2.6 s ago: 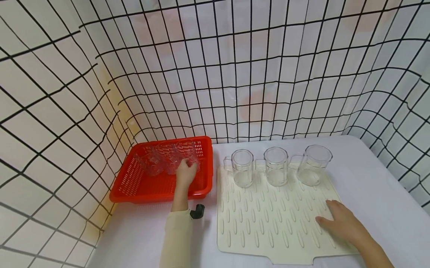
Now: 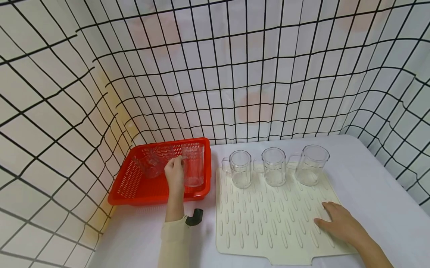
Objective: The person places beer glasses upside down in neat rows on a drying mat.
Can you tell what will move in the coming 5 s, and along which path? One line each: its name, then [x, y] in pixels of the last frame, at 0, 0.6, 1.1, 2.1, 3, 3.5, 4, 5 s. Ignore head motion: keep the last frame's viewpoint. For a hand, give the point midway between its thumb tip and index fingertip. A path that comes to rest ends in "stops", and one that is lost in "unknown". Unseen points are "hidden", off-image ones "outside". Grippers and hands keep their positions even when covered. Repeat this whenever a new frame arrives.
clear beer glass with handle: [193, 166] [194, 164] [205, 165] [231, 167] [252, 177] [259, 180] [261, 182] [263, 182]
left hand: [184, 160] [183, 159] [191, 161] [211, 165] [230, 173] [236, 176] [239, 177] [239, 177]

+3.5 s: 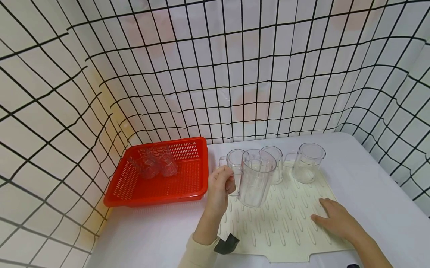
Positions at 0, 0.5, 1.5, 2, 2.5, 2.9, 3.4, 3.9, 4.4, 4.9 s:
clear beer glass with handle: [257, 179] [259, 181] [260, 181] [260, 180] [259, 181] [263, 182] [269, 182] [278, 185] [279, 191] [285, 195]
left hand: [233, 175] [236, 176] [237, 177] [236, 177] [236, 179] [237, 181] [245, 184] [255, 190] [257, 194] [263, 203]
right hand: [317, 207] [314, 202] [285, 197] [276, 201] [272, 206] [272, 207] [277, 205] [283, 198] [293, 185] [296, 178]

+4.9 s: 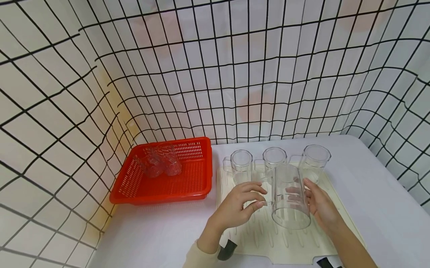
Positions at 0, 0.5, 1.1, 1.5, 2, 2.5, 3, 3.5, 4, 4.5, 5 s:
clear beer glass with handle: [289, 197] [290, 203] [288, 207] [286, 209] [284, 211] [284, 210] [284, 208] [290, 204] [301, 200] [311, 199] [319, 196]
left hand: [266, 204] [268, 209] [268, 203] [261, 186] [263, 190] [264, 193] [263, 192] [271, 189] [282, 184] [292, 182] [301, 183]
right hand: [301, 180] [296, 183] [293, 188] [291, 187] [290, 189] [291, 190] [292, 193] [298, 192] [309, 190] [318, 187] [328, 186]

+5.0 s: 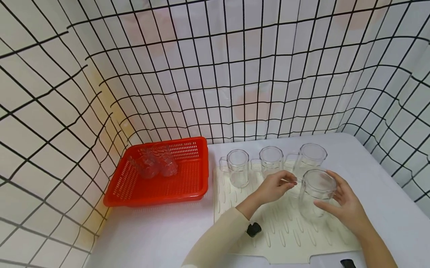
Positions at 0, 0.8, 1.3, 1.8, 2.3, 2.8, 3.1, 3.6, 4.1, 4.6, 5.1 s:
left hand: [297, 182] [300, 180] [300, 179] [294, 180] [283, 180] [264, 180] [245, 174] [197, 163] [176, 163] [172, 165] [176, 164]
right hand: [325, 185] [328, 184] [329, 186] [327, 190] [329, 197] [329, 204] [329, 210] [326, 218] [324, 221] stops

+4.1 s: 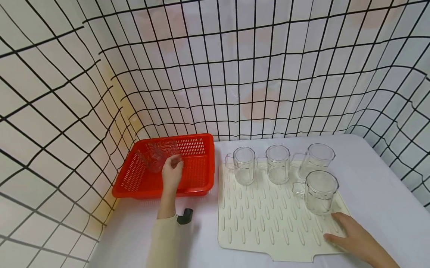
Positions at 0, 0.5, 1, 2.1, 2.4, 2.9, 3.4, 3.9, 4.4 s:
clear beer glass with handle: [173, 155] [172, 155] [174, 155] [186, 167] [187, 167] [185, 163] [185, 158] [187, 157] [193, 161]
left hand: [183, 158] [178, 160] [183, 160] [179, 158] [179, 158] [176, 157] [174, 154] [172, 154] [176, 161]

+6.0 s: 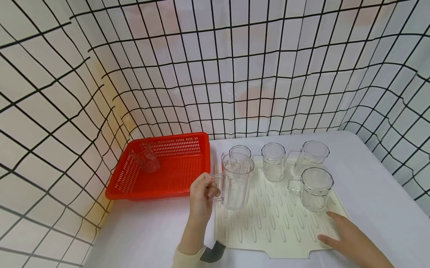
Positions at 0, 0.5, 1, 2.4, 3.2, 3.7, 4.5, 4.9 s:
clear beer glass with handle: [236, 182] [242, 182] [244, 183] [252, 183] [259, 183] [264, 181] [260, 181] [258, 183]
left hand: [214, 182] [218, 182] [219, 182] [225, 184] [234, 181] [240, 182] [236, 185] [234, 180]
right hand: [324, 223] [309, 219] [290, 204] [270, 199] [271, 198] [279, 192] [280, 187] [280, 189]

